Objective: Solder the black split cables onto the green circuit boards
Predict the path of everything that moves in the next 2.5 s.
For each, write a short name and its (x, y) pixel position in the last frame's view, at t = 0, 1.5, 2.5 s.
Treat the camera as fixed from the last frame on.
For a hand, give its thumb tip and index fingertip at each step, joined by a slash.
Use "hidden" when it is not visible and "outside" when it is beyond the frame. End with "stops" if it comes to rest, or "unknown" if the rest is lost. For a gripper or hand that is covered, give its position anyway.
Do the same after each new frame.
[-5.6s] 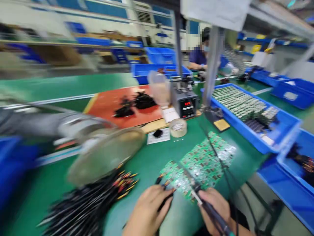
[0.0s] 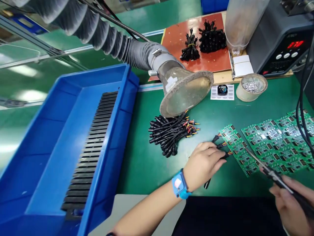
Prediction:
black soldering iron: (282, 184) (265, 201) (262, 203)
black split cable: (216, 168) (227, 154) (226, 152)
black split cable: (214, 140) (205, 148) (205, 148)
right hand: (279, 193)/(281, 184) (253, 192)/(252, 183) (248, 190)/(247, 182)

